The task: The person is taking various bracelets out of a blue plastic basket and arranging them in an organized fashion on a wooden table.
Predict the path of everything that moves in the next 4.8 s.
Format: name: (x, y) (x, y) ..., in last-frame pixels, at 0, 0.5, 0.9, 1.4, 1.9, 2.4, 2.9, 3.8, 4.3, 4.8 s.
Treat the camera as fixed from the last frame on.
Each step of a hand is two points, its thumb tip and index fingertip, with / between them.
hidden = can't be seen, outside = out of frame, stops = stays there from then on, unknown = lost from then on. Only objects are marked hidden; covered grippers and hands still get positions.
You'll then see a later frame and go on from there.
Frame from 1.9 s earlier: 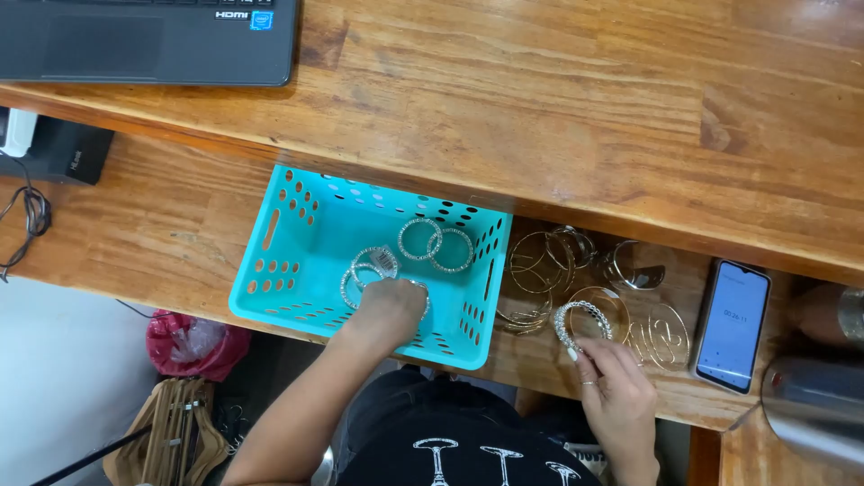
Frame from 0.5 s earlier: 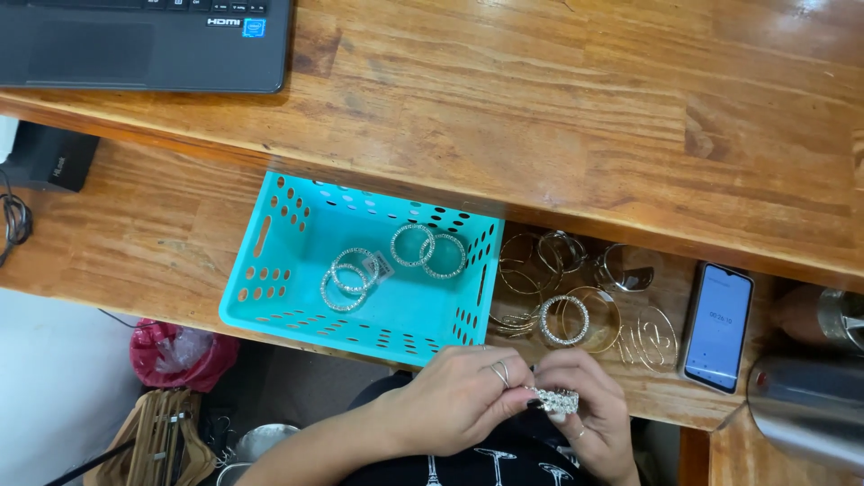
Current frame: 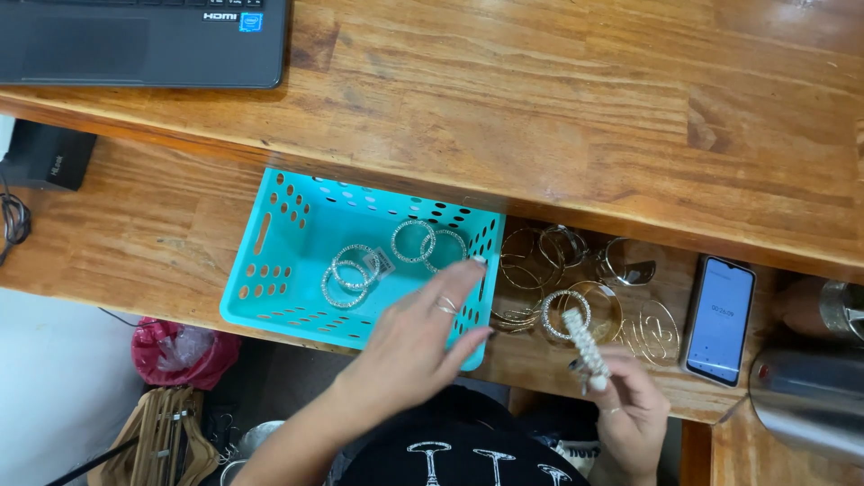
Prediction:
silver rhinestone bracelet: (585, 346) (600, 323) (587, 307) (595, 303) stops
silver rhinestone bracelet: (413, 240) (413, 240) (399, 268) (391, 238) (527, 331) (532, 320) (584, 354) (587, 311) (560, 303) (603, 309)
silver rhinestone bracelet: (444, 251) (444, 251) (435, 248) (411, 226) (569, 336) (541, 292) (535, 288) stops
left hand: (487, 330)/(485, 268) (417, 318)/(448, 278) (420, 287)/(437, 287) (390, 266)/(427, 235) (566, 388)/(570, 383) (548, 370)/(572, 369) (552, 386)/(548, 390) (405, 322)/(421, 320) (428, 278)/(456, 267) (401, 246)/(416, 249)
right hand: (595, 380)/(584, 365) (596, 351)/(597, 332) (583, 334)/(581, 318) (606, 326)/(649, 296) (567, 366)/(576, 344) (561, 288)/(560, 275) (599, 364)/(574, 344) (576, 342)/(579, 327) (558, 332)/(555, 318) (598, 339)/(604, 327)

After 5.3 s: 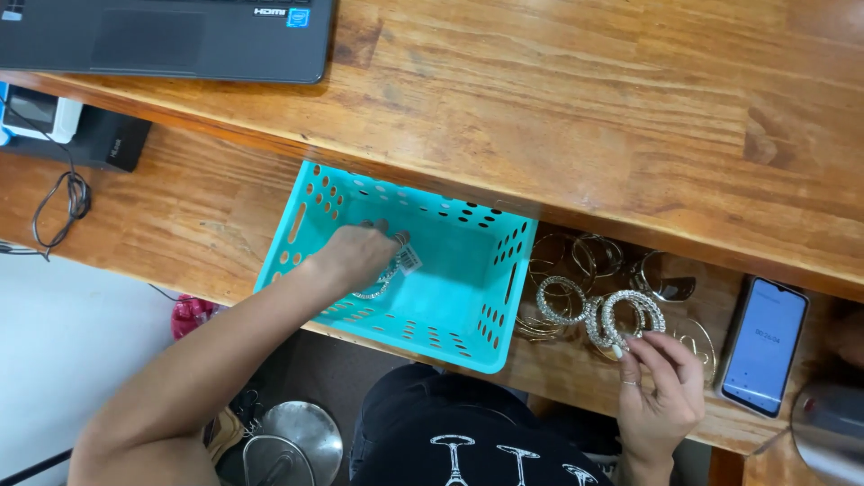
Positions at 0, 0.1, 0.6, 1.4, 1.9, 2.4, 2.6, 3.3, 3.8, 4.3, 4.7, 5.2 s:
silver rhinestone bracelet: (632, 319) (631, 319) (621, 298) (613, 285) stops
silver rhinestone bracelet: (379, 259) (383, 261) (390, 244) (656, 334) (618, 311) (615, 312) (613, 313) (561, 303) stops
silver rhinestone bracelet: (369, 279) (369, 279) (369, 279) (373, 285) (375, 288) (371, 277) (379, 264) (555, 315) (612, 377) (635, 320) (620, 310) (624, 308)
left hand: (371, 254)/(406, 234) (372, 253)/(395, 244) (359, 237)/(371, 236) (439, 287)/(424, 239) (379, 283)/(417, 271) (377, 293)/(382, 267) (383, 275)/(379, 274) (531, 361)/(551, 353) (550, 365)/(565, 367) (418, 313)/(421, 272) (457, 348)/(461, 313) (545, 360)/(549, 352)
right hand: (628, 347)/(633, 337) (634, 349)/(636, 336) (622, 321)/(623, 310) (644, 372)/(637, 352) (609, 346)/(611, 330) (603, 345)/(606, 329) (601, 346)/(603, 329) (581, 319)/(579, 300) (647, 399)/(622, 388) (640, 347)/(647, 333) (609, 336)/(618, 315) (606, 325)/(607, 319)

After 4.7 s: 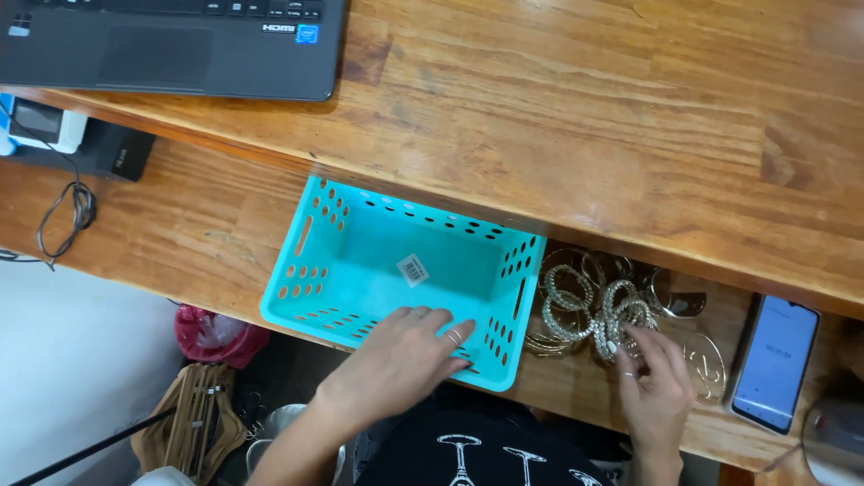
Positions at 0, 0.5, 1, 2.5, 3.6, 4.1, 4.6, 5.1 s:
silver rhinestone bracelet: (645, 335) (645, 335) (645, 335) (645, 335) (645, 335) (639, 332) (644, 334) (609, 396)
silver rhinestone bracelet: (620, 301) (620, 301) (620, 301) (538, 342) (459, 313) stops
silver rhinestone bracelet: (632, 325) (635, 323) (594, 396) (476, 262) stops
left hand: (466, 365)/(470, 329) (557, 380)/(561, 372) (571, 416)/(569, 403) (521, 369)/(517, 363) (483, 354)/(492, 323) (523, 387)/(531, 349) (559, 418)/(576, 380) (586, 415)/(589, 398)
right hand: (619, 350)/(628, 328) (616, 338)/(617, 331) (624, 412)/(598, 395) (592, 346)/(597, 310) (549, 345)/(554, 326) (637, 352)/(643, 343) (644, 357)/(654, 346) (660, 399)/(633, 365)

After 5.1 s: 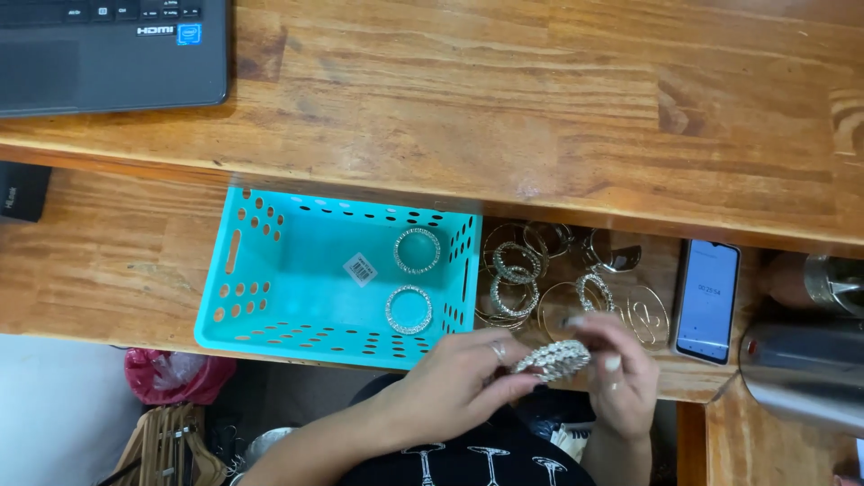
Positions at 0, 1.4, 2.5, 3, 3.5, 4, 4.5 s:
silver rhinestone bracelet: (594, 296) (479, 346) (370, 302) (363, 309) stops
silver rhinestone bracelet: (551, 359) (372, 252) stops
silver rhinestone bracelet: (517, 262) (517, 262) (517, 262) (536, 256) (461, 307) (341, 295) (348, 304)
left hand: (535, 382)/(537, 365) (495, 381)/(483, 357) (381, 320)/(377, 285) (490, 365)/(515, 343) (450, 341)/(462, 328) (347, 312)/(344, 304) (431, 316)/(421, 294)
right hand: (605, 354)/(579, 326) (518, 381)/(506, 356) (605, 269)/(614, 262) (549, 280)/(550, 265) (510, 301)/(513, 288) (496, 299)/(498, 300) (504, 301)/(503, 302)

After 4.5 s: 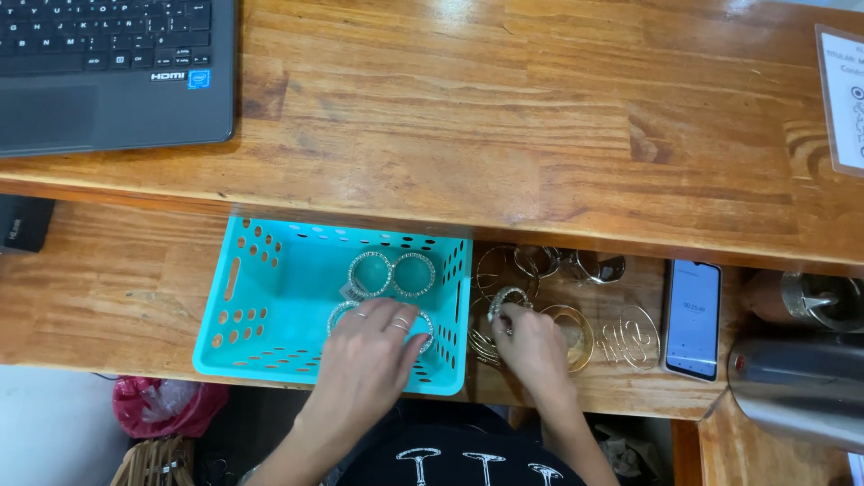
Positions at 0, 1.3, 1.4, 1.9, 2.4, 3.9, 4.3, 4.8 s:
silver rhinestone bracelet: (509, 309) (317, 250) (323, 251) (336, 263) stops
thin gold bangle with leaf ornament: (489, 342) (490, 337) (490, 337) (491, 337) (495, 331) (435, 384) (313, 273) (326, 303)
gold open cuff bangle: (505, 277) (505, 277) (505, 277) (505, 277) (505, 277) (505, 277) (513, 279) (552, 281)
left hand: (427, 334)/(417, 313) (317, 279)/(317, 280) (314, 277)/(325, 280) (346, 317)/(370, 274) (469, 377)/(477, 357) (410, 392)/(383, 401) (311, 285)/(288, 309) (279, 314)/(297, 307)
right hand: (498, 320)/(497, 321) (493, 352)/(491, 324) (493, 351)/(490, 326) (488, 353)/(488, 324) (504, 338)/(503, 324) (522, 354)/(499, 322) (495, 313)/(505, 300) (540, 324)/(541, 319)

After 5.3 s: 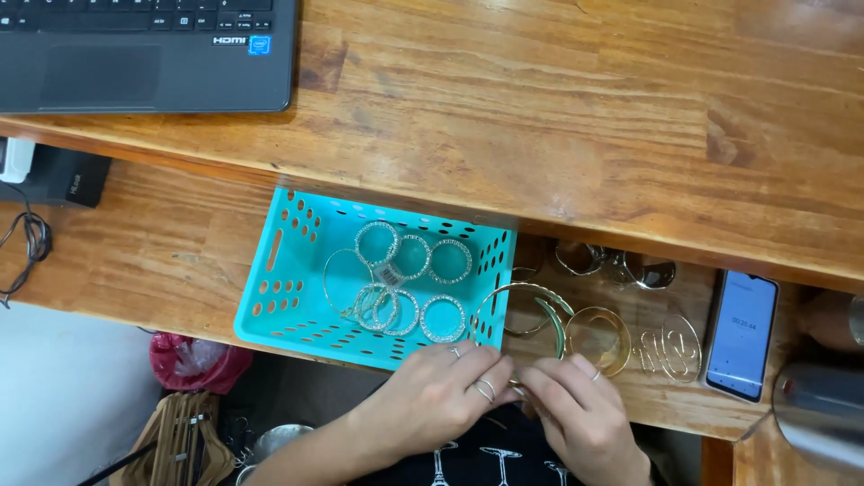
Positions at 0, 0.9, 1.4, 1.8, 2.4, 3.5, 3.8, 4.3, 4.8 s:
gold open cuff bangle: (520, 325) (345, 246) stops
gold chevron wire bangle: (524, 302) (533, 304) (581, 318) (553, 355) (343, 292) stops
plain gold bangle: hidden hidden (545, 271) (545, 271) (547, 272) (476, 309) (442, 255) (448, 263) (441, 272)
plain gold bangle: (597, 342) (597, 342) (597, 342) (597, 342) (597, 342) (597, 342) (597, 342) (593, 321) (475, 322)
left hand: (522, 390)/(507, 366) (389, 287)/(376, 255) (514, 336)/(521, 295) (545, 395)/(519, 387) (359, 324)/(344, 334) (468, 357)/(465, 352) (438, 283)/(428, 286) (442, 295)/(452, 262) (479, 376)/(459, 366)
right hand: (530, 383)/(525, 372) (530, 337)/(528, 324) (593, 349)/(597, 344) (562, 409)/(568, 392) (521, 312)/(534, 289) (540, 366)/(535, 343) (585, 356)/(591, 333) (580, 347)/(584, 342) (499, 374)/(498, 363)

